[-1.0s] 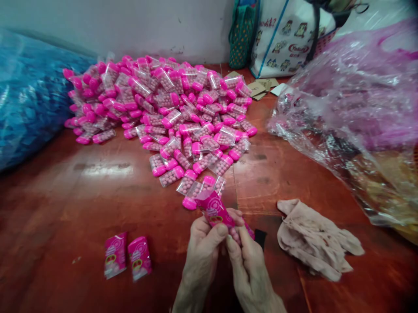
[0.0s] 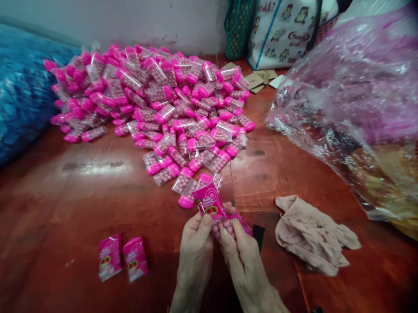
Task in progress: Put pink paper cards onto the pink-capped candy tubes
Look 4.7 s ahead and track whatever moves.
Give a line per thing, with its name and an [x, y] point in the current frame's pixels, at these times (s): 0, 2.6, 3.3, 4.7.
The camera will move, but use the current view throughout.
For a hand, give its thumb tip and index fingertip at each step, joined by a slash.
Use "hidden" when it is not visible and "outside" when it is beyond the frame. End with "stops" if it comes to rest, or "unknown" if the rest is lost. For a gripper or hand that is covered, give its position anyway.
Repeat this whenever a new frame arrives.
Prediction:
pink printed card sleeve: [209, 203] [201, 197] [213, 200] [216, 203]
pink-capped candy tube: [219, 223] [212, 216] [219, 214] [218, 211]
left hand: [213, 212]/[222, 206] [197, 208]/[209, 201] [213, 213]/[215, 209] [216, 210]/[224, 217]
right hand: [225, 231]/[215, 234] [218, 217]/[210, 227] [226, 218]/[217, 215] [213, 222]/[208, 223]

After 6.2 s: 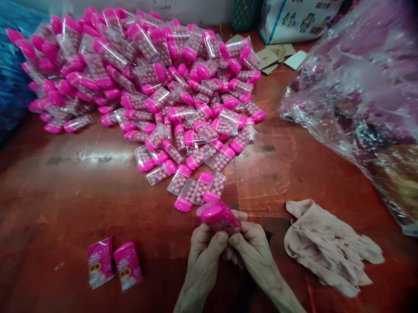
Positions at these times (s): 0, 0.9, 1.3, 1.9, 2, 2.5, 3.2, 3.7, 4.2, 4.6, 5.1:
pink printed card sleeve: [220, 217] [217, 208] stops
left hand: [222, 235]/[226, 228] [220, 223]/[225, 217] [221, 221]/[228, 216] [221, 220]/[229, 214] [221, 220]/[230, 214] [221, 220]/[229, 215] [220, 219]/[227, 215] [221, 218]/[225, 212] [220, 216]/[226, 212] [220, 216]/[225, 212] [221, 213]/[226, 211]
right hand: [228, 234]/[227, 254] [222, 225]/[222, 243] [222, 225]/[221, 243] [221, 225]/[219, 241] [221, 225]/[220, 242] stops

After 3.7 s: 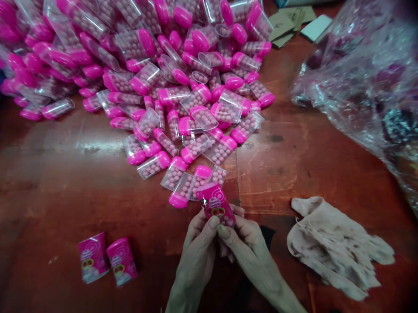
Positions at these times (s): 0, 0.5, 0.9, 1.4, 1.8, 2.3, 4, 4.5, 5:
beige cloth: [336, 245] [336, 245] [336, 245] [336, 245] [336, 245] [336, 245] [341, 247] [342, 242] [344, 236]
left hand: [219, 218]/[224, 212] [219, 216]/[225, 212] [219, 216]/[224, 212] [219, 212]/[225, 210] [209, 205]/[225, 197] [219, 205]/[237, 212] unknown
right hand: [219, 227]/[220, 245] [218, 226]/[220, 245] [218, 226]/[220, 246] [217, 227]/[220, 244] [218, 223]/[221, 243] [213, 228]/[220, 252] [340, 279]/[340, 240] unknown

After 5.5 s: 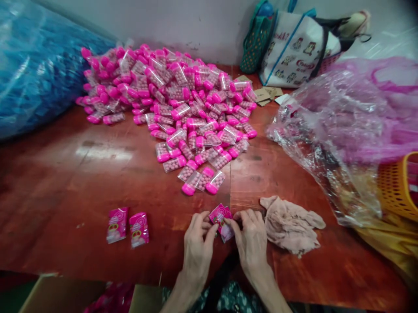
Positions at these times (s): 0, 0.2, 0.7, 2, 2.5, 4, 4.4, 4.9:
pink printed card sleeve: hidden hidden [234, 194] [228, 207] [214, 207] [198, 212] [178, 202] [177, 194]
pink-capped candy tube: [215, 182] [215, 182] [215, 182] [215, 182] [215, 182] [215, 182] [217, 182] [211, 195]
stack of pink card sleeves: [223, 222] [222, 220] [235, 196] stops
left hand: [214, 224]/[212, 216] [219, 229]/[219, 216] [229, 202]/[229, 189] [230, 201]/[230, 203] [220, 199]/[216, 202] [199, 206]/[198, 208] [174, 195]/[172, 194] [173, 193]/[171, 189]
right hand: [230, 217]/[234, 223] [230, 218]/[231, 223] [249, 195]/[244, 200] [227, 213]/[228, 223] [220, 214]/[220, 226] [210, 212]/[210, 231] [215, 187]/[213, 175] [196, 198]/[210, 193]

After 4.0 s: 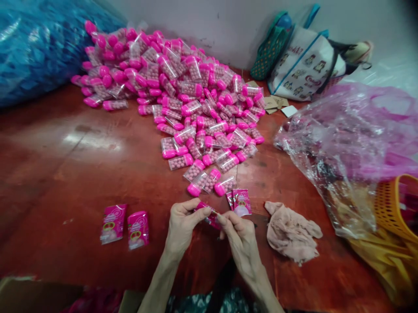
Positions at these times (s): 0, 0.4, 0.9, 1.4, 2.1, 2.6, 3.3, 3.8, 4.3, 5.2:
pink printed card sleeve: [208, 215] [189, 203] [188, 194] [195, 197] [200, 202] [188, 195] [204, 197] [204, 188] stops
pink-capped candy tube: [225, 186] [222, 184] [219, 197] [220, 204] [212, 215] [224, 211] [227, 213] [222, 208] stops
left hand: [210, 208]/[209, 211] [185, 195]/[182, 194] [185, 193]/[182, 189] [190, 192]/[190, 191] [202, 197]/[203, 197] [184, 191]/[185, 187] [203, 196]/[207, 189] [202, 190]/[206, 185] [214, 196]/[212, 187] [218, 202]/[221, 194]
right hand: [221, 216]/[220, 236] [223, 189]/[222, 177] [208, 200]/[222, 196] [214, 204]/[214, 202] [218, 205]/[212, 205] [220, 214]/[224, 218] [221, 213]/[220, 207] [216, 216]/[221, 201] [217, 213]/[218, 206] [216, 213]/[214, 210]

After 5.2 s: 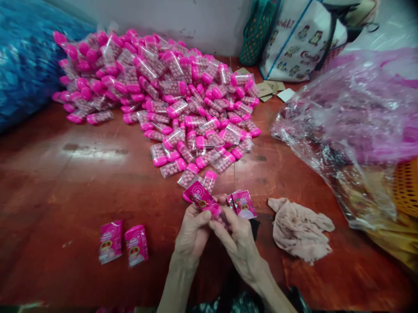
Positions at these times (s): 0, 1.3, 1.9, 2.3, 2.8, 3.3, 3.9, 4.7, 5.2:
pink printed card sleeve: [200, 197] [206, 188] [203, 191] [217, 180] [226, 187] [239, 190] [239, 186] [236, 192] [208, 183]
pink-capped candy tube: [220, 217] [219, 211] [216, 211] [225, 207] [218, 208] [221, 210] [221, 203] [224, 204] [217, 199]
left hand: [212, 211]/[216, 200] [216, 200]/[222, 196] [217, 204]/[215, 193] [222, 202]/[225, 193] [225, 210]/[225, 207] [232, 216]/[233, 208] [228, 207]/[221, 191] [230, 209]/[223, 187] [213, 198]/[211, 185]
right hand: [212, 222]/[210, 218] [217, 219]/[211, 210] [215, 221]/[210, 210] [221, 210]/[214, 202] [224, 200]/[216, 204] [231, 199]/[227, 205] [232, 198]/[225, 208] [224, 201]/[222, 202] [223, 211]/[227, 194]

